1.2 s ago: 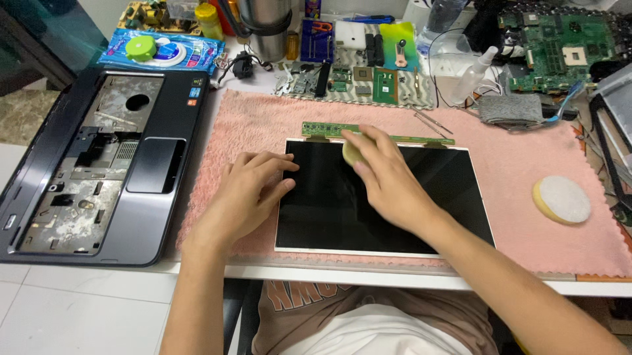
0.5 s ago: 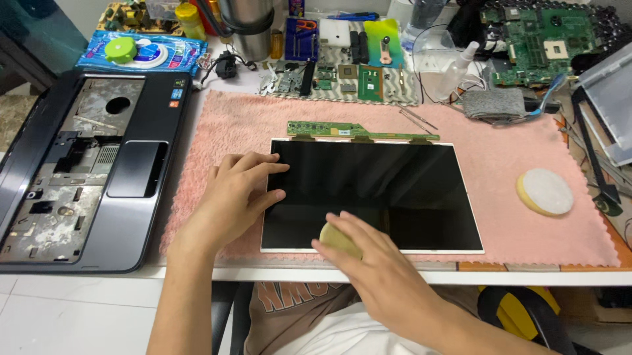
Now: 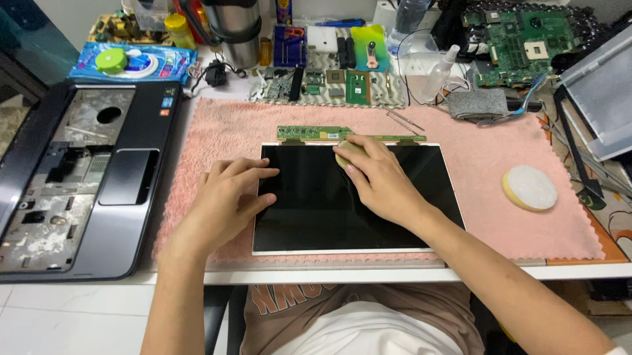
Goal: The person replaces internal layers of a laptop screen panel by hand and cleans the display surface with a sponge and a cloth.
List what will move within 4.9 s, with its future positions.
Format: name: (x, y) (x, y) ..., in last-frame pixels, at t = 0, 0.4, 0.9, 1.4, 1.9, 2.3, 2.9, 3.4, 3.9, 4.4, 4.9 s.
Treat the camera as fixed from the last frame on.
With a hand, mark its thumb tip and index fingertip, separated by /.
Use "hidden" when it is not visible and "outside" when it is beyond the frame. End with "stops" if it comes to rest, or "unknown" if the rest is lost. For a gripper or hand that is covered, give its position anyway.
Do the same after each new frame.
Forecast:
round yellow-green sponge: (347, 154) (363, 240) (369, 151) (393, 240) (401, 184) (432, 209) (442, 228) (440, 239) (282, 247) (234, 274) (233, 136)
left hand: (271, 200)/(275, 176) (271, 201)/(276, 176) (270, 201)/(279, 176) (268, 204)/(276, 179) (267, 203)/(274, 178) (266, 203)/(273, 177) (264, 203)/(270, 176) (256, 193)/(269, 176) (252, 191)/(265, 174) (157, 165)/(171, 171) (198, 172)/(199, 160)
right hand: (347, 169)/(334, 151) (361, 260)/(338, 236) (369, 163)/(359, 144) (392, 253)/(373, 225) (403, 196)/(392, 177) (429, 219)/(423, 191) (433, 242)/(422, 219) (429, 256)/(423, 232) (268, 272)/(260, 252) (218, 293)/(200, 269) (242, 158)/(237, 128)

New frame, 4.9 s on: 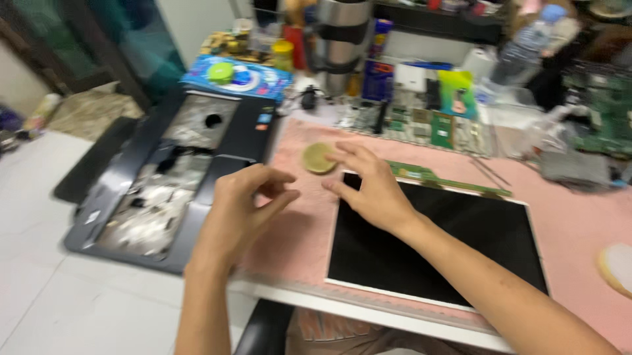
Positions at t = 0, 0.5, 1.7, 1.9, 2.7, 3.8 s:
folded gray cloth: (573, 166) (570, 166) (362, 164) (346, 176) (325, 283) (358, 247)
left hand: (295, 193)/(298, 182) (320, 205)/(320, 203) (326, 215)/(325, 206) (306, 206)/(306, 196) (314, 202)/(317, 202) (337, 225)/(334, 214)
right hand: (327, 184)/(328, 155) (580, 185)/(566, 164) (367, 175)/(359, 158) (344, 185)/(342, 171) (320, 303)/(308, 279) (362, 265)/(350, 241)

